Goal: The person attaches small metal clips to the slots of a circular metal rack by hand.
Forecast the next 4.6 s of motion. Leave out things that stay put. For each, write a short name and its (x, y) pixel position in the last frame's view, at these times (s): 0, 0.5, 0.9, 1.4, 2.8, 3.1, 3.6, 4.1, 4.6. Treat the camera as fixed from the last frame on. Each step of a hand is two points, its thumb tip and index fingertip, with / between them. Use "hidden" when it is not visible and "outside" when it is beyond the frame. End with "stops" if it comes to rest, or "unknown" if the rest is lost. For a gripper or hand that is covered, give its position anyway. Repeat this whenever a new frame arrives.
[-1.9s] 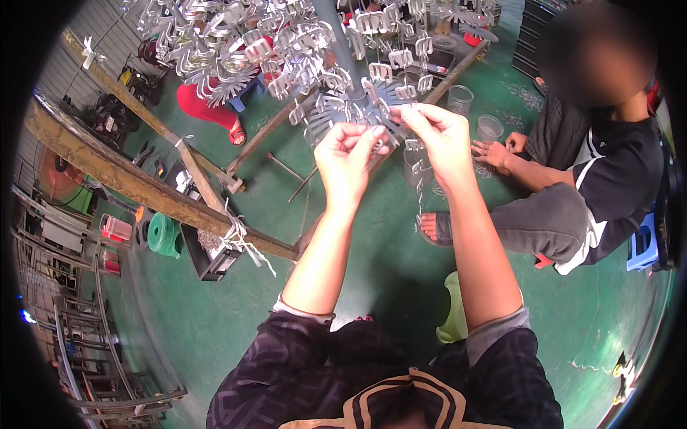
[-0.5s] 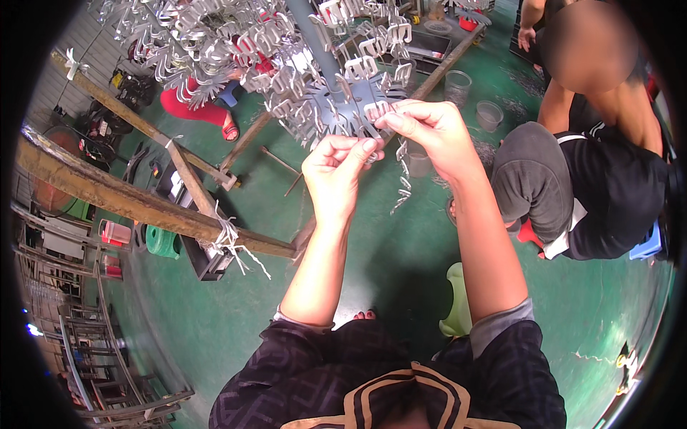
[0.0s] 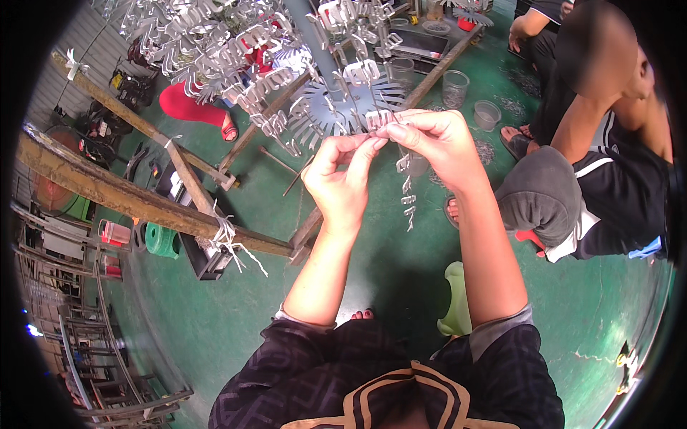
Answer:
wire hook with a chain of metal clips: (405, 166) (399, 164) (413, 159) (468, 157) (484, 154) (495, 144) (495, 148) (462, 150) (385, 144)
small silver clip with wire: (409, 225) (404, 216) (402, 216) (466, 231) (458, 242) (424, 218) (416, 232) (398, 147) (365, 131)
small silver clip with wire: hidden hidden hidden hidden hidden hidden hidden (451, 216) (387, 195)
left hand: (371, 141)/(365, 142) (370, 140)/(363, 138) (366, 140)/(354, 134) (371, 162)/(355, 145) (448, 242)/(449, 238) (422, 229)/(420, 226) (417, 232)/(413, 229) (394, 149)/(388, 147) (361, 119)/(355, 120)
right hand: (392, 132)/(383, 127) (388, 133)/(379, 130) (406, 118)/(397, 111) (461, 105)/(450, 98) (495, 97)/(480, 78) (515, 90)/(499, 75) (511, 94)/(495, 75) (458, 99)/(441, 89) (369, 88)/(361, 79)

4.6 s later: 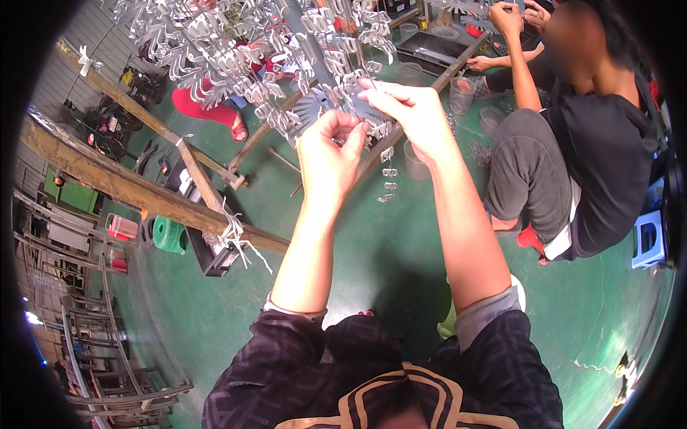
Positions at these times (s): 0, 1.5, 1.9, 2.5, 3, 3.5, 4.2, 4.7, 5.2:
wire hook with a chain of metal clips: (385, 150) (404, 152) (398, 161) (430, 130) (448, 121) (452, 114) (401, 130) (402, 130) (391, 140)
small silver clip with wire: (367, 137) (387, 137) (388, 139) hidden hidden hidden hidden hidden hidden
small silver clip with wire: (386, 198) (417, 200) (400, 208) (426, 200) (436, 202) (418, 211) (376, 139) (376, 148) (382, 144)
small silver clip with wire: hidden hidden hidden hidden (439, 185) (433, 191) (393, 182) (421, 168) (383, 179)
left hand: (364, 125)/(357, 127) (383, 136)/(377, 134) (383, 136)/(377, 134) (404, 198)/(398, 187) (442, 212)/(440, 203) (420, 209)/(421, 204) (374, 134)/(375, 126) (375, 143)/(375, 136) (379, 137)/(378, 131)
right hand: (371, 96)/(364, 88) (393, 112)/(382, 110) (394, 115)/(383, 110) (419, 77)/(405, 70) (448, 54)/(440, 45) (456, 46)/(448, 39) (398, 76)/(385, 77) (388, 79)/(372, 81) (388, 88)/(374, 92)

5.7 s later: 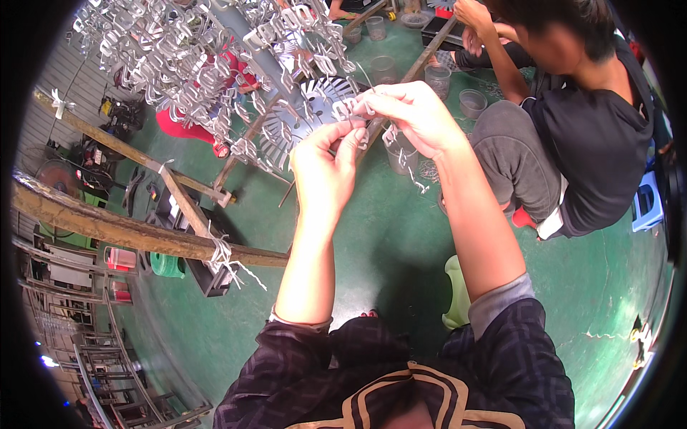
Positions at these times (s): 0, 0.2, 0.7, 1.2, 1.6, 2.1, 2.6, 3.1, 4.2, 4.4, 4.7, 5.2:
wire hook with a chain of metal clips: (393, 139) (389, 143) (417, 131) (421, 119) (424, 109) (437, 93) (383, 93) (355, 100) (374, 103) (370, 103) (378, 109) (371, 110)
small silver clip with wire: (423, 189) (394, 209) (434, 179) (409, 193) (425, 189) (405, 181) (393, 143) (376, 151) (381, 156) (379, 148) (374, 145) (363, 131)
small silver clip with wire: hidden hidden hidden (412, 183) (429, 180) (438, 145) hidden hidden hidden hidden hidden hidden
left hand: (358, 132)/(356, 125) (356, 134)/(354, 127) (337, 149)/(322, 134) (400, 195)/(393, 174) (421, 192)/(421, 184) (404, 179)/(403, 172) (389, 143)/(388, 135) (372, 150)/(370, 142) (377, 155)/(376, 145) (376, 145)/(371, 138) (369, 140)/(366, 133) (355, 121)/(354, 117)
right hand: (371, 102)/(357, 107) (378, 103)/(363, 106) (406, 87)/(388, 85) (427, 54)/(407, 50) (419, 35)/(399, 34) (432, 41)/(420, 37) (371, 54)/(360, 51) (337, 70)/(327, 70) (366, 66)/(353, 71) (367, 66)/(353, 72) (362, 67)/(348, 73) (369, 73)/(357, 82)

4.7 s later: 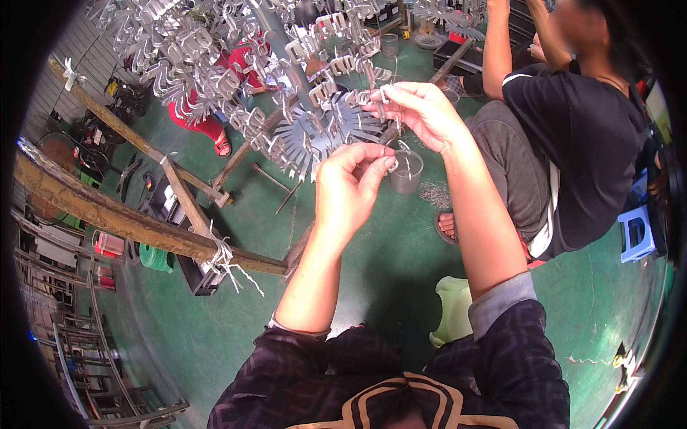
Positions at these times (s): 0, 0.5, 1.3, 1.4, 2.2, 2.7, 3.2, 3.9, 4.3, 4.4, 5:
wire hook with a chain of metal clips: (398, 131) (392, 131) (412, 132) (412, 133) (420, 139) (425, 137) (413, 156) (401, 167) (387, 185) (384, 188) (373, 215)
small silver clip with wire: (392, 165) (383, 150) (406, 144) (406, 144) (400, 153) hidden hidden hidden hidden hidden hidden
small silver clip with wire: hidden hidden hidden hidden hidden (417, 187) (418, 183) (410, 203) (373, 209) (369, 211) (386, 240)
left hand: (388, 161)/(385, 153) (376, 140)/(375, 136) (398, 135)/(405, 132) (398, 135)/(404, 132) (394, 143)/(397, 140) (389, 159)/(376, 133) (331, 201)/(297, 180) (335, 202)/(304, 174) (315, 199)/(293, 174) (313, 198)/(292, 173) (290, 182)/(266, 155)
right hand: (390, 89)/(374, 92) (396, 96)/(382, 103) (419, 98)/(407, 107) (419, 99)/(406, 108) (423, 99)/(406, 108) (432, 100)/(411, 101) (410, 127)/(397, 129) (397, 140)/(386, 142) (388, 163)/(379, 166) (387, 165)/(378, 167) (360, 202)/(351, 204)

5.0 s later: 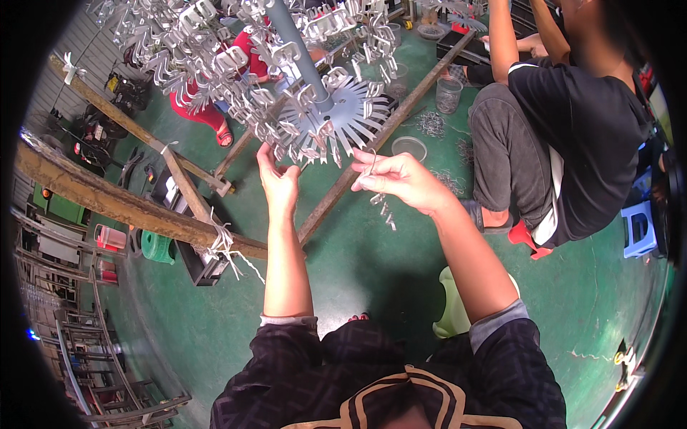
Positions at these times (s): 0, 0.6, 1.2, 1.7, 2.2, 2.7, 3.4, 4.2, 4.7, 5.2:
wire hook with a chain of metal clips: (378, 198) (351, 220) (328, 216) (333, 212) (330, 206) (329, 201) (333, 201) (348, 194) (360, 194) (364, 195)
small silver clip with wire: (391, 224) (375, 242) (331, 228) (345, 233) (352, 230) (358, 231) (303, 217) (308, 117) (289, 117) (281, 123)
left hand: (293, 167)/(269, 141) (280, 159)/(265, 122) (279, 150)/(270, 117) (284, 156)/(261, 135) (347, 232)/(339, 217) (355, 230)/(352, 224) (302, 216)/(299, 212) (304, 107)/(302, 102) (282, 108)/(281, 101) (275, 114)/(270, 107)
right hand: (364, 185)/(355, 187) (332, 209)/(324, 209) (317, 207)/(310, 207) (321, 196)/(313, 194) (316, 187)/(307, 182) (316, 183)/(310, 176) (323, 181)/(315, 174) (341, 178)/(333, 175) (353, 175)/(343, 174) (357, 174)/(347, 172)

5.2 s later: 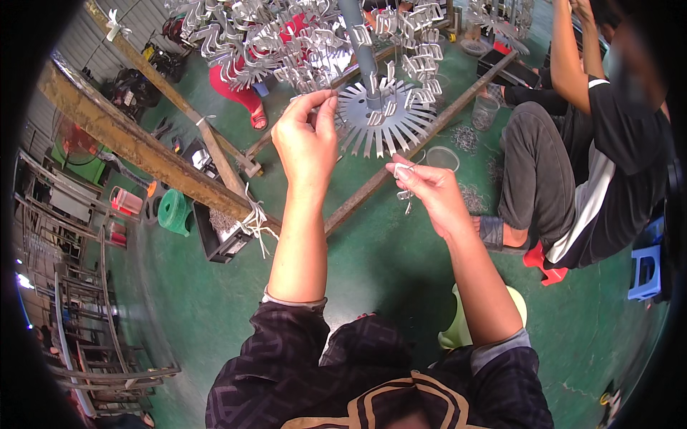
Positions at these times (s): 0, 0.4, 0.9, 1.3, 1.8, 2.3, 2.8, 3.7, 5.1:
wire hook with a chain of metal clips: (404, 193) (401, 192) (403, 190) (419, 169) (401, 140) (398, 129) (376, 121) (387, 121) (388, 131)
small silver clip with wire: (336, 112) (339, 118) (346, 123) (351, 121) (354, 127) (377, 124) (357, 120) (361, 124) (366, 151)
left hand: (332, 101)/(328, 94) (333, 107)/(328, 101) (339, 117)/(334, 110) (346, 114)/(343, 108) (351, 116)/(349, 111) (371, 113)/(371, 108) (354, 108)/(354, 105) (357, 117)/(360, 113) (359, 135)/(370, 133)
right hand: (401, 172)/(391, 169) (401, 172)/(392, 167) (404, 172)/(393, 167) (419, 140)/(404, 134) (406, 110)/(389, 104) (412, 99)/(400, 89) (379, 93)/(363, 86) (389, 83)/(375, 83) (395, 100)/(379, 97)

